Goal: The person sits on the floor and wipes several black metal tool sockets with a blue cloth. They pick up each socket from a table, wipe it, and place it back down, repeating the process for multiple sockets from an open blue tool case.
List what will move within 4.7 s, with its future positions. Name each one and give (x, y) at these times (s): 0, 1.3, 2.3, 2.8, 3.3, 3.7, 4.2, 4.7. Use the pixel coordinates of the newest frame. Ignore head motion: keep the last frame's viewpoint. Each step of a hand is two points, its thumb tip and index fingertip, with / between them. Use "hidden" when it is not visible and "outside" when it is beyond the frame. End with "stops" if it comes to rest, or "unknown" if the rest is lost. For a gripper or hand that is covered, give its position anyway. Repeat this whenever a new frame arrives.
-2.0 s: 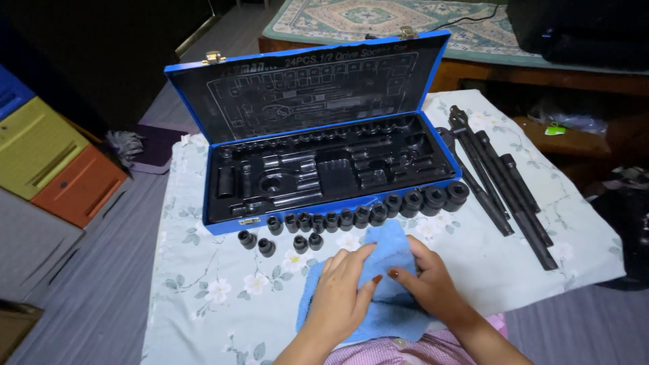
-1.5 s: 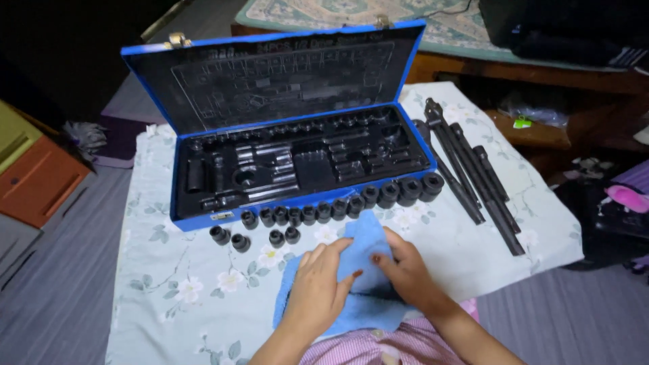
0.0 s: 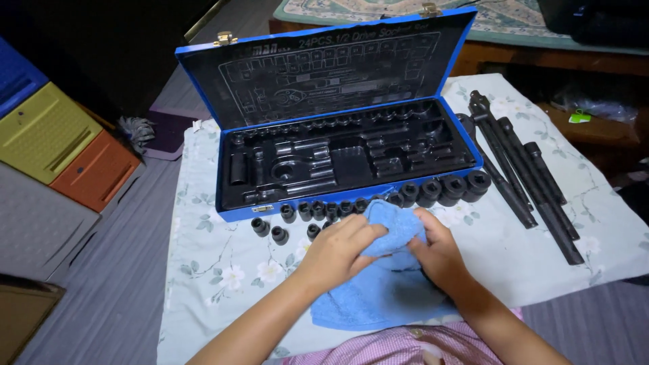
left hand: (384, 253)/(386, 232) (381, 250)/(382, 228) (377, 255)/(381, 236) (385, 259)/(381, 236) (376, 262)/(379, 237) (378, 254)/(374, 237) (381, 252)/(377, 227) (381, 249)/(379, 224)
right hand: (404, 230)/(397, 219) (392, 239)/(395, 232) (402, 242)/(396, 230) (399, 243)/(393, 232) (397, 247)/(391, 234) (393, 246)/(389, 224) (394, 243)/(389, 222) (399, 239)/(392, 223)

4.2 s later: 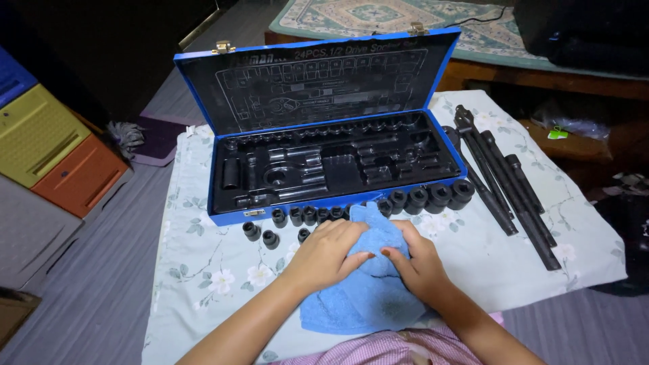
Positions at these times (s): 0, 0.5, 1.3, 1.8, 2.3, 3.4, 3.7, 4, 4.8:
left hand: (372, 255)/(368, 232) (372, 253)/(370, 228) (366, 251)/(369, 237) (371, 256)/(364, 237) (371, 255)/(367, 236) (358, 239)/(359, 220) (351, 233)/(358, 215) (352, 234)/(359, 219) (356, 239)/(363, 219)
right hand: (384, 246)/(380, 227) (389, 242)/(383, 228) (394, 233)/(386, 226) (385, 248)/(382, 230) (387, 249)/(387, 232) (362, 226)/(366, 207) (358, 225)/(364, 208) (364, 221)/(362, 211) (371, 215)/(366, 211)

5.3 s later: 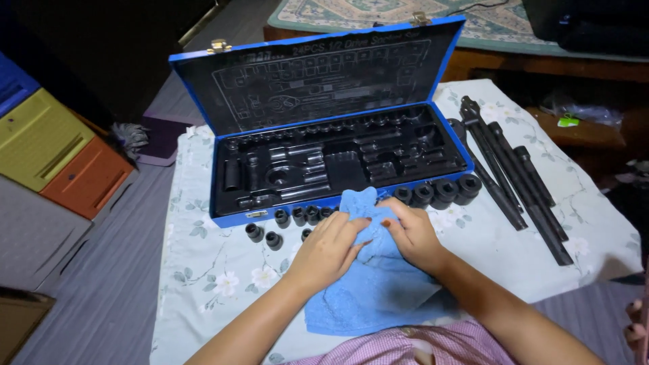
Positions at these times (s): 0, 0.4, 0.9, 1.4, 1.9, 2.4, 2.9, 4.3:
left hand: (363, 240)/(368, 222) (364, 242)/(370, 224) (371, 243)/(362, 224) (361, 238)/(362, 219) (365, 242)/(366, 222) (359, 236)/(359, 217) (359, 240)/(357, 222) (356, 232)/(349, 214)
right hand: (381, 213)/(373, 211) (376, 221)/(372, 210) stops

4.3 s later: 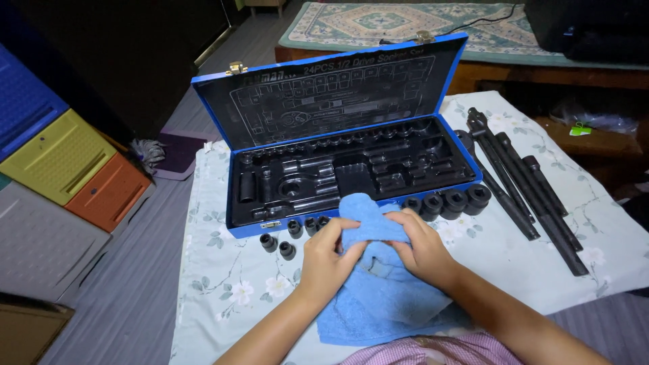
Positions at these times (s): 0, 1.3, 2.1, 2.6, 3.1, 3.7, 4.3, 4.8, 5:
left hand: (367, 242)/(359, 225) (366, 242)/(362, 234) (365, 243)/(362, 230) (375, 252)/(364, 240) (374, 245)/(361, 232) (370, 249)/(361, 237) (366, 246)/(359, 234) (366, 240)/(359, 226) (368, 240)/(359, 226)
right hand: (386, 236)/(384, 215) (379, 246)/(378, 221) (379, 248)/(382, 222) (383, 258)/(386, 236) (378, 257)/(382, 232) (383, 246)/(381, 225) (384, 243)/(382, 219) (384, 247)/(386, 222) (382, 255)/(388, 229)

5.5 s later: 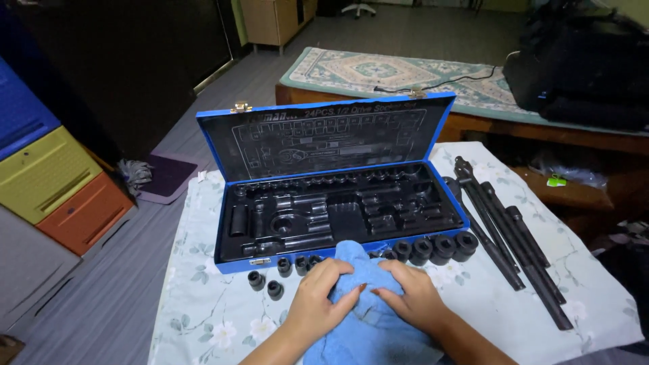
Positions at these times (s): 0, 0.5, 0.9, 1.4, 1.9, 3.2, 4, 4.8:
blue cloth: (367, 312) (368, 310) (369, 311) (368, 310) (369, 304) (370, 316) (374, 326) (373, 326)
left hand: (361, 287)/(355, 273) (357, 288)/(354, 272) (357, 288)/(353, 275) (356, 288)/(353, 275) (356, 286)/(355, 271) (358, 292)/(350, 270) (366, 293)/(366, 263) (358, 288)/(366, 256)
right hand: (375, 289)/(375, 269) (381, 282)/(377, 260) (377, 286)/(374, 262) (375, 286)/(374, 263) (380, 281)/(376, 261) (379, 286)/(374, 264) (378, 288)/(375, 265) (388, 278)/(377, 258)

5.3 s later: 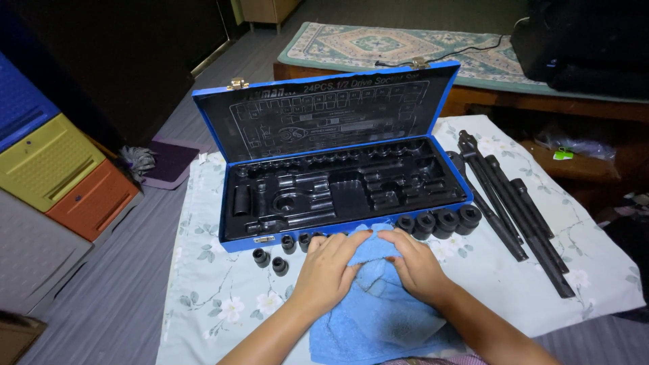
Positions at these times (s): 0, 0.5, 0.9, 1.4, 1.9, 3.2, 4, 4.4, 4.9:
left hand: (360, 263)/(369, 236) (364, 259)/(365, 233) (359, 262)/(364, 233) (356, 266)/(365, 237) (366, 265)/(366, 240) (371, 263)/(368, 247) (369, 264)/(363, 246) (374, 268)/(366, 245) (373, 267)/(365, 243)
right hand: (393, 253)/(379, 235) (387, 253)/(376, 235) (380, 258)/(375, 233) (382, 258)/(375, 236) (380, 259)/(377, 239) (377, 274)/(383, 255) (387, 260)/(385, 250) (390, 253)/(387, 254) (390, 253)/(389, 255)

